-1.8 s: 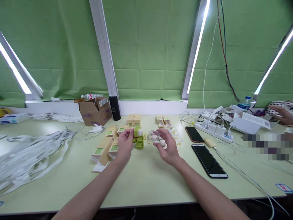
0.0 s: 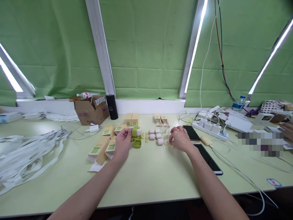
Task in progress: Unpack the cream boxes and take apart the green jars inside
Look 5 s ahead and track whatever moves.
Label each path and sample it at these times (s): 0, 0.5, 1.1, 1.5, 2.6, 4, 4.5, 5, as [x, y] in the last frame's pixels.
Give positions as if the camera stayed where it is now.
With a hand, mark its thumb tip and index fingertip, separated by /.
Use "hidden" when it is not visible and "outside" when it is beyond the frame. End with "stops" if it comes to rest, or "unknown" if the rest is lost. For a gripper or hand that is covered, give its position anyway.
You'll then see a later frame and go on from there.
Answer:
green jar base: [135, 131] [134, 132] [137, 135] [139, 138] [149, 136] [147, 138] stops
white inner jar pot: [139, 132] [139, 133] [141, 134] [144, 139] hidden [145, 139] stops
left hand: [133, 129]/[132, 131] [134, 129]/[133, 132] [140, 133]/[138, 135] [142, 134]/[140, 138] [143, 141]/[147, 135] [146, 141]/[148, 137] stops
right hand: [172, 142]/[170, 143] [172, 143]/[169, 142] [150, 142]/[151, 130] [143, 143]/[143, 132] [145, 141]/[149, 133] [149, 138]/[145, 132] [149, 140]/[144, 135] [149, 138]/[143, 137]

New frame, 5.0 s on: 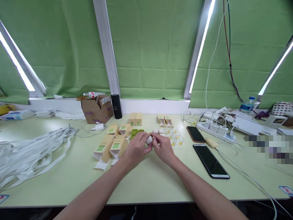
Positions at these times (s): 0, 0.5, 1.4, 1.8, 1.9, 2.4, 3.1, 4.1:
green jar base: [151, 137] [151, 137] [157, 131] [155, 131] [156, 131] [164, 126] [165, 126] [155, 132]
white inner jar pot: [149, 140] [147, 137] [139, 127] [138, 128] [138, 128] [149, 134] [157, 141] hidden
left hand: [148, 141]/[151, 137] [146, 140]/[148, 135] [138, 127]/[138, 126] [136, 129]/[139, 126] [136, 129]/[139, 127] [150, 137]/[150, 132] [158, 143]/[157, 142] [150, 138]/[151, 128]
right hand: [153, 137]/[147, 137] [152, 143]/[149, 132] [157, 135]/[158, 127] [156, 135]/[158, 128] [157, 134]/[158, 127] [165, 128]/[167, 122] [165, 128]/[167, 122] [155, 137]/[158, 129]

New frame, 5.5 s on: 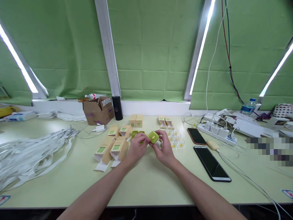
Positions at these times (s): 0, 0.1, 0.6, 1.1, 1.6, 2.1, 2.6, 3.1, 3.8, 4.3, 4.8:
left hand: [149, 137]/[149, 145] [150, 138]/[149, 145] [150, 138]/[149, 132] [150, 139]/[151, 136] [149, 138]/[150, 138] [148, 138]/[149, 140] [149, 138]/[149, 136] [151, 140]/[151, 132] [152, 141]/[152, 134] [152, 142]/[155, 136] [151, 142]/[155, 136]
right hand: [152, 143]/[155, 134] [152, 143]/[155, 134] [153, 143]/[154, 132] [153, 143]/[154, 133] [154, 143]/[154, 133] [153, 144]/[153, 134] [154, 141]/[152, 131] [155, 143]/[157, 129] [158, 140]/[154, 136] [158, 138]/[154, 139] [159, 138]/[155, 141]

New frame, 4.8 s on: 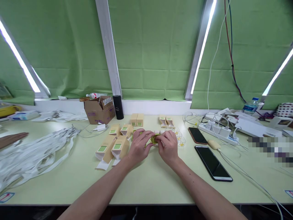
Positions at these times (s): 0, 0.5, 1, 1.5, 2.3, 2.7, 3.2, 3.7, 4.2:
green jar base: [154, 139] [155, 139] [155, 138] [155, 137] [152, 134] [148, 130] [139, 125] stops
small pale yellow looped insert: hidden hidden hidden [155, 138] [154, 136] [155, 138] [150, 141] [149, 141] [148, 142]
left hand: [152, 141]/[155, 135] [152, 141]/[155, 134] [152, 140]/[154, 134] [151, 140]/[154, 133] [149, 137]/[151, 131] [146, 134]/[145, 126] [137, 126]/[138, 130] stops
right hand: [159, 137]/[156, 140] [160, 138]/[157, 143] [160, 139]/[157, 143] [159, 139]/[156, 142] [158, 140]/[155, 143] [159, 139]/[156, 141] [154, 141]/[151, 143] [150, 141]/[148, 142] [155, 145]/[152, 148]

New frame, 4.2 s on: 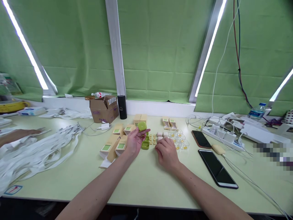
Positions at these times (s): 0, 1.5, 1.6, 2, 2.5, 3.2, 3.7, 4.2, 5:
green jar base: [142, 126] hidden hidden [138, 145] stops
right hand: [158, 146]/[155, 149] [155, 156]/[152, 158] [155, 156]/[152, 158] [153, 157]/[151, 158] [151, 156]/[147, 156] [150, 155]/[147, 151] [151, 155]/[147, 151] [148, 163]/[151, 166] [147, 166]/[150, 167]

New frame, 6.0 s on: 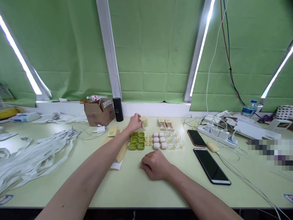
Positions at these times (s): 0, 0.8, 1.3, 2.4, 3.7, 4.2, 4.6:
cream box with green label: [144, 123] [150, 140] [149, 140] [151, 144] stops
left hand: [142, 122]/[141, 118] [144, 135]/[143, 132] [145, 136]/[146, 135] [156, 152]/[151, 140] [148, 149]/[152, 140] stops
right hand: [144, 166]/[147, 168] [151, 150]/[154, 133] [153, 149]/[155, 135] [157, 149]/[159, 133] [154, 150]/[153, 137] [154, 150]/[155, 136] [154, 148]/[155, 136]

